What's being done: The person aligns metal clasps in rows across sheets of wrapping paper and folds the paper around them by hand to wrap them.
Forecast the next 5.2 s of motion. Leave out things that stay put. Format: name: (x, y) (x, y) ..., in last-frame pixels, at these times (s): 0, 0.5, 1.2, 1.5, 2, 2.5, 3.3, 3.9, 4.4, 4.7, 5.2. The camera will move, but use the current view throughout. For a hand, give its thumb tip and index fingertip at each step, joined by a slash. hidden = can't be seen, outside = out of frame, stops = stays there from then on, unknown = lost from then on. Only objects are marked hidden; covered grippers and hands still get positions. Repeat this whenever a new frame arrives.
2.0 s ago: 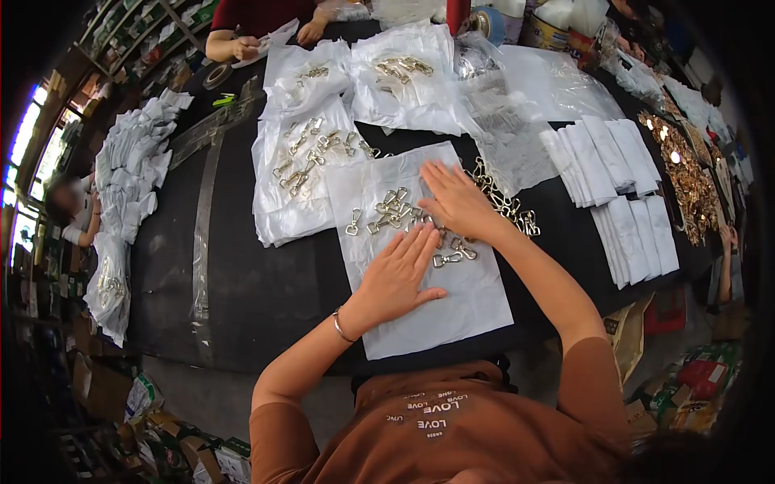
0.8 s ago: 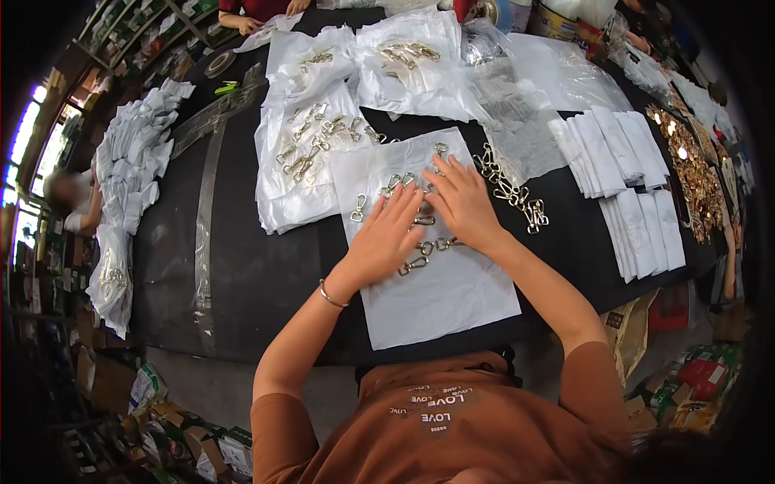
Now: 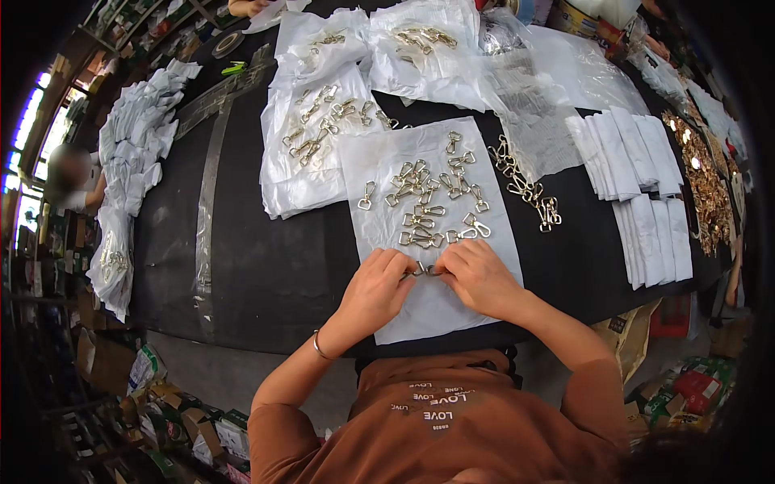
translucent tissue sheet: (534, 125) (534, 125) (534, 125) (534, 125) (534, 125) (534, 125) (534, 125) (537, 121) (500, 213) (461, 267) (445, 260)
silver swivel clasp: (461, 236) (472, 262) (473, 269) stops
silver swivel clasp: (477, 225) (477, 225) (465, 229) (465, 231) (463, 240) stops
silver swivel clasp: hidden hidden hidden hidden hidden (412, 169) (425, 195) (425, 214) hidden hidden hidden
silver swivel clasp: hidden hidden hidden hidden hidden (435, 167) (447, 219) (459, 211) hidden hidden hidden
left hand: (413, 282)/(415, 270) (432, 285)/(432, 271) (417, 236)/(415, 225) (422, 241)/(420, 230) (428, 255)/(423, 243) (410, 179)/(408, 165) (423, 200)/(423, 191) (415, 223)/(414, 207) (465, 236)/(479, 195) (415, 270)/(426, 221) (399, 276)/(402, 230)
right hand: (445, 275)/(442, 272) (479, 269)/(475, 267) (470, 233)/(469, 227) (467, 235)/(469, 229) (464, 246)/(467, 238) (442, 175)/(445, 169) (456, 218)/(457, 214) (511, 180)/(515, 170) (462, 317)/(462, 310) (501, 158)/(497, 156) (501, 161)/(503, 162)

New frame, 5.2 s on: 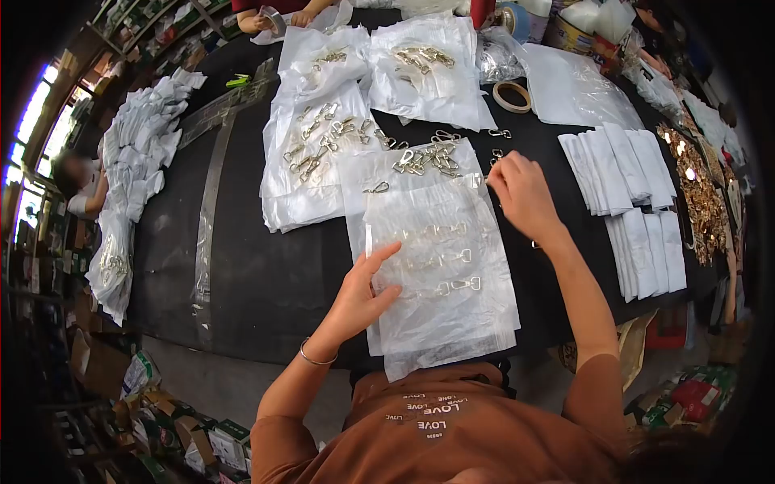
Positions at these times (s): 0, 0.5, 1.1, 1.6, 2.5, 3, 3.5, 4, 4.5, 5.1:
silver swivel clasp: (375, 188) (375, 188) (375, 188) (375, 188) (358, 182) (392, 251) stops
silver swivel clasp: hidden hidden hidden hidden (424, 198) (422, 248) stops
silver swivel clasp: hidden (479, 211) (489, 199) (454, 242) stops
silver swivel clasp: hidden hidden hidden hidden hidden hidden (396, 163) (399, 278) stops
silver swivel clasp: hidden hidden hidden hidden hidden hidden (427, 156) (428, 278) stops
silver swivel clasp: hidden hidden hidden hidden hidden hidden hidden hidden (454, 146) (462, 272)
silver swivel clasp: hidden hidden hidden hidden hidden hidden hidden (411, 161) (414, 158) (402, 307)
left hand: (393, 291)/(397, 246) (389, 297)/(392, 255) (378, 297)/(379, 258) (361, 279)/(362, 247) (350, 194)/(352, 188) (379, 246)/(382, 243) (390, 168)/(388, 165) (390, 274)/(388, 272) (410, 163)/(402, 159) (392, 310)/(396, 306)
right hand: (494, 179)/(496, 180) (488, 220)/(495, 222) (498, 207)/(500, 210) (465, 221)/(468, 222) (438, 205)/(442, 202) (436, 238)/(438, 237) (437, 162)/(440, 162) (440, 272)/(444, 272) (459, 156)/(466, 158) (472, 275)/(476, 273)

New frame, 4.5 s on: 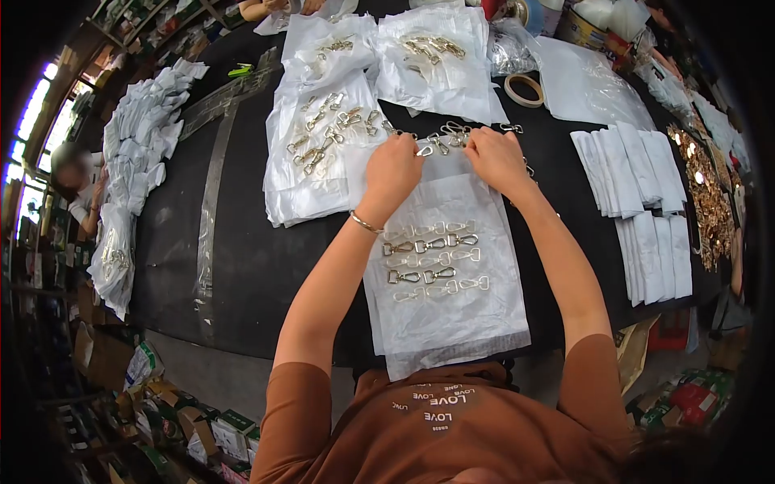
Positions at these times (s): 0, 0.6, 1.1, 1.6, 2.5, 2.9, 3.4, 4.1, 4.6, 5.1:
white wrapping paper sheet: (436, 242) (436, 242) (436, 242) (436, 242) (436, 242) (431, 242) (431, 224) (426, 206) (432, 229) (416, 240)
translucent tissue sheet: (446, 273) (446, 273) (446, 273) (446, 273) (446, 273) (440, 271) (438, 239) (431, 223) (435, 243) hidden
silver swivel clasp: (465, 140) (470, 272) (473, 270) (473, 270) (473, 270) (473, 270) hidden hidden hidden hidden
silver swivel clasp: (423, 151) (408, 307) (408, 305) (408, 305) (408, 305) (408, 305) hidden hidden hidden hidden
silver swivel clasp: hidden (438, 144) (438, 144) (425, 140) (440, 297) (440, 297) hidden hidden hidden hidden
silver swivel clasp: hidden hidden hidden (439, 143) (472, 294) (476, 292) hidden hidden hidden hidden
left hand: (418, 157)/(410, 152) (398, 310)/(402, 305) (434, 168)/(434, 165) (415, 145)/(415, 138) (430, 301)/(429, 280) (463, 425)/(488, 401) (399, 312)/(410, 278) (377, 239)/(371, 247) (440, 290)/(451, 264) (449, 200)/(445, 179)
right hand: (470, 150)/(476, 153) (480, 275)/(485, 273) (467, 145)/(465, 145) (450, 139)/(453, 137) (487, 292)/(488, 291) (517, 297)/(517, 296) (499, 280)/(504, 274) (487, 236)/(490, 229) (514, 259)/(522, 262) (464, 287)/(466, 282)

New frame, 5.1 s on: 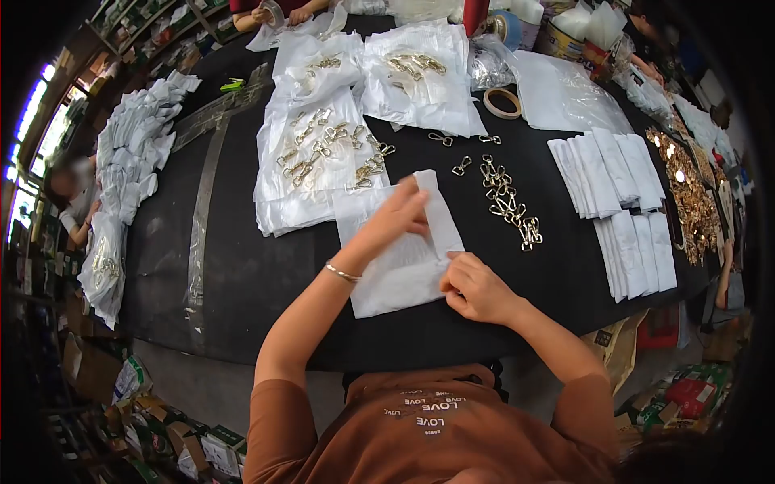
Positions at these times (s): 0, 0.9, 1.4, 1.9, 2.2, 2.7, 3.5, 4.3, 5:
white wrapping paper sheet: (400, 246) (414, 236) (406, 222) (407, 198) (417, 221) (645, 145) (654, 166) stops
white wrapping paper sheet: hidden hidden hidden hidden hidden hidden (330, 165) (319, 169) (360, 199)
translucent tissue sheet: hidden hidden hidden hidden hidden hidden (330, 157) (319, 163) (353, 195)
left hand: (430, 207)/(426, 189) (395, 311)/(393, 298) (383, 237)/(380, 217) (379, 214)/(369, 190) (395, 237)/(389, 219) (358, 211)/(359, 203) (383, 221)/(386, 207) (352, 220)/(359, 209) (419, 257)/(422, 252)
right hand: (447, 290)/(449, 284) (456, 270)/(454, 232) (436, 218)/(439, 207) (407, 205)/(412, 175) (417, 231)/(420, 215) (645, 152)/(650, 159) (536, 163)/(532, 156) (385, 171)/(382, 157) (445, 164)/(447, 155)

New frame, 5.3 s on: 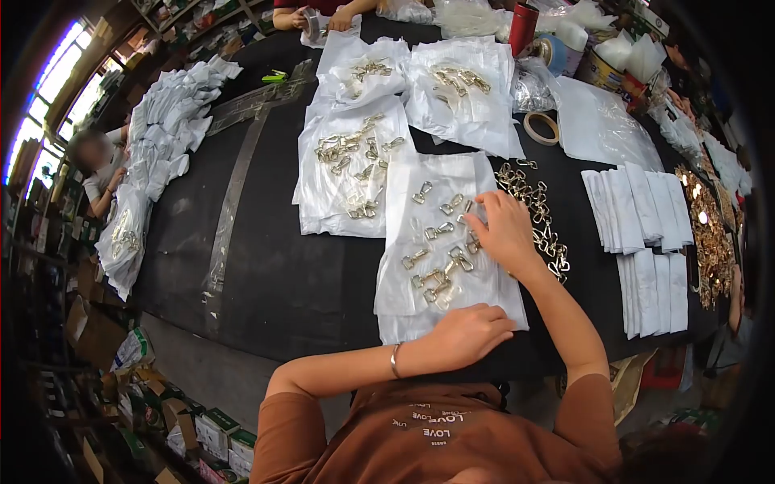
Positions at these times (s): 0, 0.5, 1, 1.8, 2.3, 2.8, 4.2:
white wrapping paper sheet: (448, 252) (448, 272) stops
translucent tissue sheet: (441, 242) (440, 231) (510, 118) (516, 161) stops
silver swivel clasp: hidden (459, 307) (459, 307) (459, 307) (443, 311) (445, 302) (414, 308)
left hand: (491, 326)/(500, 312) (416, 293)/(406, 243) (438, 394)/(461, 353) (432, 306)/(440, 296) (432, 312)/(430, 304) (445, 307)/(436, 295) (440, 229)/(444, 218)
right hand: (474, 214)/(480, 208) (472, 187)/(475, 188) (566, 117)/(564, 118) (485, 278)/(482, 273) (456, 308)/(452, 305) (477, 297)/(478, 291) (479, 269)/(480, 266)

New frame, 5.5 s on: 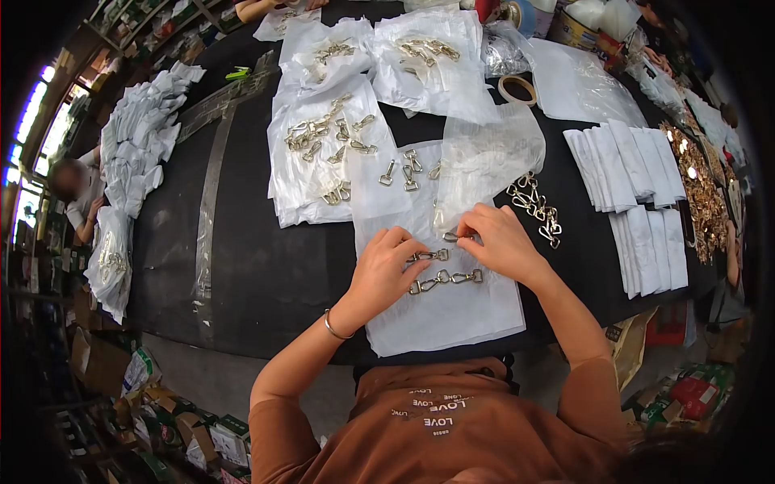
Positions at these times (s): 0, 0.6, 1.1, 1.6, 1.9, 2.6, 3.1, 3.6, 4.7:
translucent tissue sheet: (487, 160) (486, 156) (491, 141) (498, 146) stops
silver swivel clasp: (454, 237) (462, 247) stops
silver swivel clasp: hidden hidden hidden (455, 184) (451, 201) (455, 209) (457, 209) (459, 212) (460, 215)
silver swivel clasp: (387, 173) (387, 173) (387, 173) (387, 173) (385, 181) (380, 198) (377, 211) (391, 217) hidden
left hand: (422, 264)/(422, 254) (425, 258)/(425, 249) (458, 190)/(450, 193) (429, 221)/(421, 212) (390, 181)/(399, 163) (395, 222)/(393, 182) (372, 214)/(381, 205) (384, 219)/(386, 210) (438, 220)/(431, 211)
right hand: (465, 242)/(469, 238) (473, 206)/(477, 203) (466, 253)/(470, 246) (465, 187)/(466, 183) (454, 205)/(458, 202) (456, 205)/(462, 206) (459, 206)/(465, 207) (469, 211)/(470, 213) (463, 212)/(462, 214)

